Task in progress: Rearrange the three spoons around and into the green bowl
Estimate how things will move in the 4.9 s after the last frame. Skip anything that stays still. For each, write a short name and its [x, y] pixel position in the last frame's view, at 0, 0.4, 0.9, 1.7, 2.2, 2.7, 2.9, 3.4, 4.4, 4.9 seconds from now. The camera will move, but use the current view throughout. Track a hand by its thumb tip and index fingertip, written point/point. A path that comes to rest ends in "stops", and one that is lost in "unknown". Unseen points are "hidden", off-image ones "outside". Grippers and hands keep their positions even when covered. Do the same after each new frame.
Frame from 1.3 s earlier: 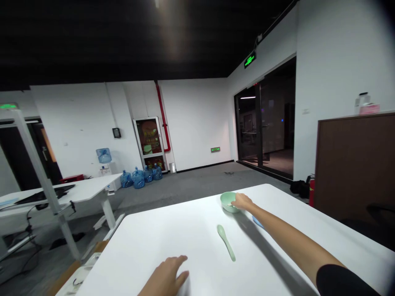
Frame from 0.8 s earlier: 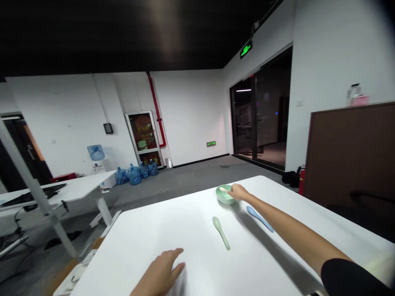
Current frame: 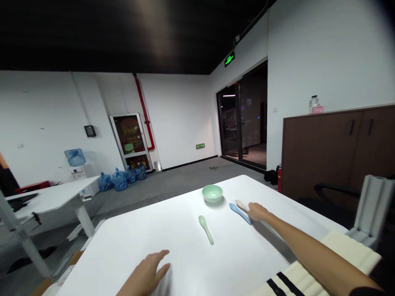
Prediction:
beige spoon: [243, 207] [244, 208] [244, 210] [244, 210] [244, 210] [244, 210] [244, 210] [244, 210] [240, 199] [213, 192]
blue spoon: [240, 212] [240, 212] [238, 211] [228, 219] stops
right hand: [249, 213]/[250, 211] [249, 213]/[251, 212] [244, 217]/[240, 208] [231, 225]/[234, 224] [222, 204]/[224, 196] [225, 224]/[223, 207] [225, 223]/[224, 207] [228, 214]/[228, 207] [244, 205]/[247, 205] [216, 192]/[219, 192]

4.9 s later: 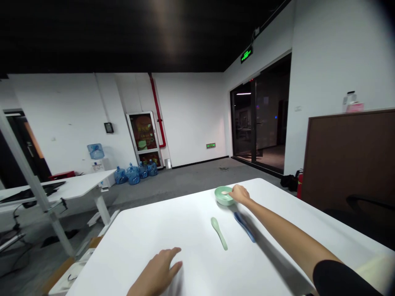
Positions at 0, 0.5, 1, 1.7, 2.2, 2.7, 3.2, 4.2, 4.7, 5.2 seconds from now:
beige spoon: [228, 193] [226, 198] [229, 200] [229, 200] [229, 200] [225, 198] [226, 212] [228, 226] [228, 229] [228, 229]
right hand: [230, 194]/[234, 194] [226, 198]/[229, 197] [241, 204]/[243, 199] [244, 218]/[245, 208] [228, 196]/[232, 196] [224, 198]/[229, 197] [229, 217]/[234, 226] [231, 236]/[235, 240] [226, 229]/[231, 230] [220, 232]/[221, 227]

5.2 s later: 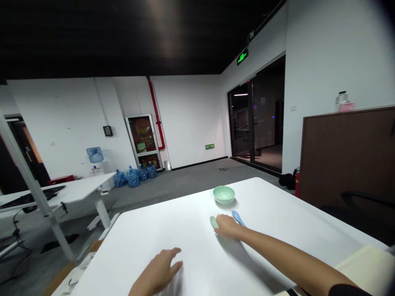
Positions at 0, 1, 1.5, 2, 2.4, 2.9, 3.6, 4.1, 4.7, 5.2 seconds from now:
green spoon: [217, 229] [237, 204] [253, 212] [253, 214] [253, 215] [253, 215] [264, 228] hidden hidden hidden
right hand: [218, 230]/[219, 225] [237, 208]/[243, 212] [255, 215]/[257, 214] [256, 218]/[257, 216] [257, 218]/[257, 216] [257, 219]/[257, 216] [240, 206]/[242, 200] [239, 219]/[239, 203] [240, 215]/[241, 201] [242, 215]/[241, 205]

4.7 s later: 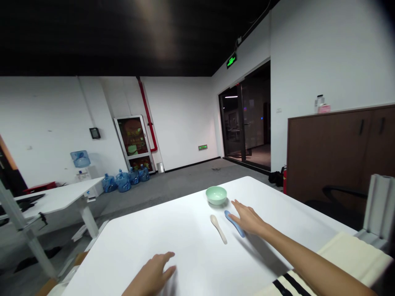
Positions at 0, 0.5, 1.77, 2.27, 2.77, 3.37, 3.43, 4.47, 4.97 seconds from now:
beige spoon: [218, 229] [218, 229] [213, 196] [216, 197] stops
right hand: [230, 215]/[231, 201] [231, 214]/[231, 204] [216, 199]/[219, 201] [216, 196]/[220, 196] [219, 195]/[223, 196] [230, 218]/[232, 203] [231, 220]/[232, 205] [232, 220]/[232, 208] [232, 220]/[232, 210]

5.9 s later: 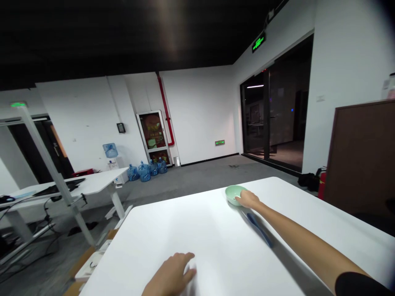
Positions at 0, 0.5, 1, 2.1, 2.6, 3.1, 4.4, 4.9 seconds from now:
beige spoon: [236, 199] [237, 197] [250, 205] [264, 241] [272, 247] [298, 270] stops
blue spoon: [259, 229] [259, 229] [259, 229] [259, 229] [259, 229] [265, 233] [232, 230] [233, 232]
right hand: [237, 198]/[242, 198] [238, 197]/[241, 195] [253, 210]/[259, 218] [259, 240]/[261, 240] [256, 238]/[259, 236] [262, 227]/[266, 226] [238, 236]/[238, 239] [239, 240]/[240, 242]

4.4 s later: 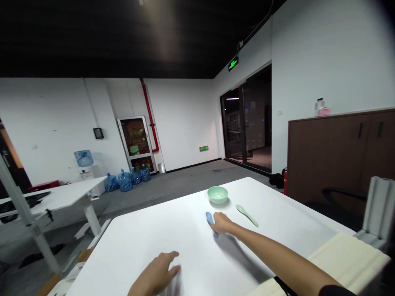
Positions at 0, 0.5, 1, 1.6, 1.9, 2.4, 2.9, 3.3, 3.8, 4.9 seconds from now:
beige spoon: [235, 219] [235, 219] [235, 219] [235, 219] [235, 219] [235, 219] [235, 219] [235, 219] [232, 218] [225, 212]
right hand: [217, 229]/[218, 231] [219, 232]/[219, 234] [214, 212]/[219, 214] [228, 217]/[227, 203] [228, 217]/[227, 203] [227, 218]/[226, 206] [228, 215]/[227, 207] [230, 214]/[234, 214] [232, 230]/[237, 228] [231, 223]/[236, 226]

